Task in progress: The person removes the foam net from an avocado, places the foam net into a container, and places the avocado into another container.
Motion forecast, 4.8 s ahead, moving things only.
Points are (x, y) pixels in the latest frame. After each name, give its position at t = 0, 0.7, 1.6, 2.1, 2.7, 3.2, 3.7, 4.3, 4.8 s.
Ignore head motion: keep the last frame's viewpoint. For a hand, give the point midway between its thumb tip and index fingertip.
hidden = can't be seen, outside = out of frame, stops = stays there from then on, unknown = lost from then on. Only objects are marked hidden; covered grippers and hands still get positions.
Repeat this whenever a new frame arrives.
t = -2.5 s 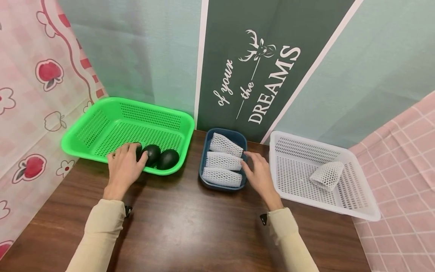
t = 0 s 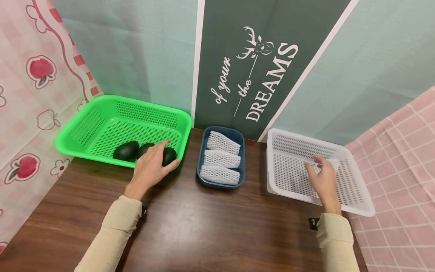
white foam net sleeve: (331, 165) (322, 169) (322, 168) (319, 168) (316, 166) stops
dark avocado: hidden (324, 170) (322, 170) (320, 171) (316, 169) stops
right hand: (318, 160) (331, 165) (332, 168) (329, 170) (325, 169) (324, 170) stops

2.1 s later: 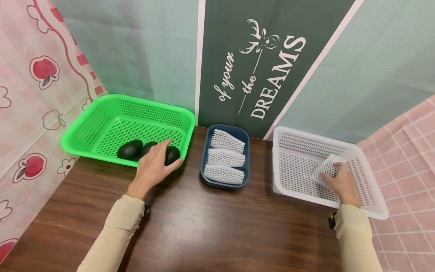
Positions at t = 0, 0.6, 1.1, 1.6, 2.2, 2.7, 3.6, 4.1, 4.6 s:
white foam net sleeve: (328, 169) (324, 167) (324, 166) (320, 166) (322, 165) (322, 164) (310, 159) (304, 161) (299, 163)
dark avocado: (330, 171) (325, 168) (325, 168) (321, 168) (323, 167) (324, 166) (311, 163) (306, 164) (300, 166)
right hand: (338, 169) (335, 168) (334, 169) (330, 171) (331, 170) (331, 169) (318, 165) (311, 166) (305, 169)

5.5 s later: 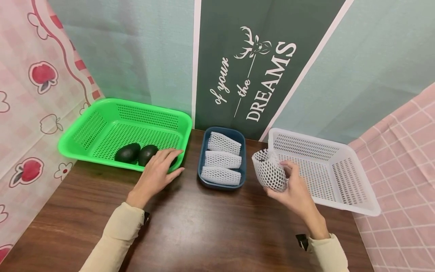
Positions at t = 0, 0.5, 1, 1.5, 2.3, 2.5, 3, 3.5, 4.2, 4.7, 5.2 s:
white foam net sleeve: (269, 171) (252, 182) (233, 198) (223, 203) (220, 205) (221, 205) (223, 207) (224, 208) (223, 208) (222, 208) (226, 201)
dark avocado: (272, 175) (255, 185) (236, 200) (226, 205) (223, 207) (223, 207) (221, 207) (216, 207) (214, 207) (210, 207) (207, 199)
left hand: (185, 161) (187, 164) (191, 167) (195, 173) (205, 192) (207, 198) (214, 205) (216, 208) (216, 209) (216, 208) (214, 200)
right hand: (280, 178) (263, 189) (245, 203) (234, 210) (230, 212) (228, 212) (229, 213) (230, 213) (229, 213) (232, 212) (241, 206)

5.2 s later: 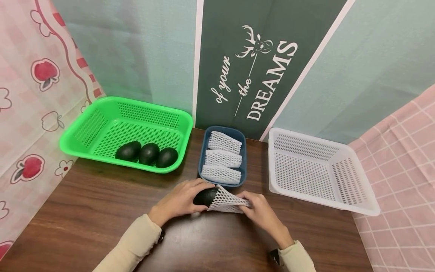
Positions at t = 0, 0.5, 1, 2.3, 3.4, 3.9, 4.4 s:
white foam net sleeve: (226, 200) (236, 191) (243, 182) (246, 154) (235, 125) (227, 127) (222, 133)
dark avocado: (207, 197) (201, 185) (182, 163) (124, 140) (118, 139) stops
left hand: (214, 199) (206, 187) (184, 165) (124, 138) (117, 136) stops
right hand: (241, 205) (253, 196) (257, 187) (257, 158) (248, 128) (242, 131) (236, 136)

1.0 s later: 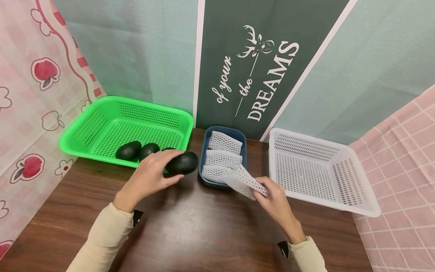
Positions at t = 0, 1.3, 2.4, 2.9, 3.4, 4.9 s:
white foam net sleeve: (243, 182) (247, 154) (235, 125) (227, 127) (222, 133) (222, 134)
dark avocado: (182, 163) (124, 139) (118, 138) stops
left hand: (185, 165) (124, 138) (117, 136) stops
right hand: (257, 188) (258, 158) (249, 129) (242, 131) (237, 136) (236, 138)

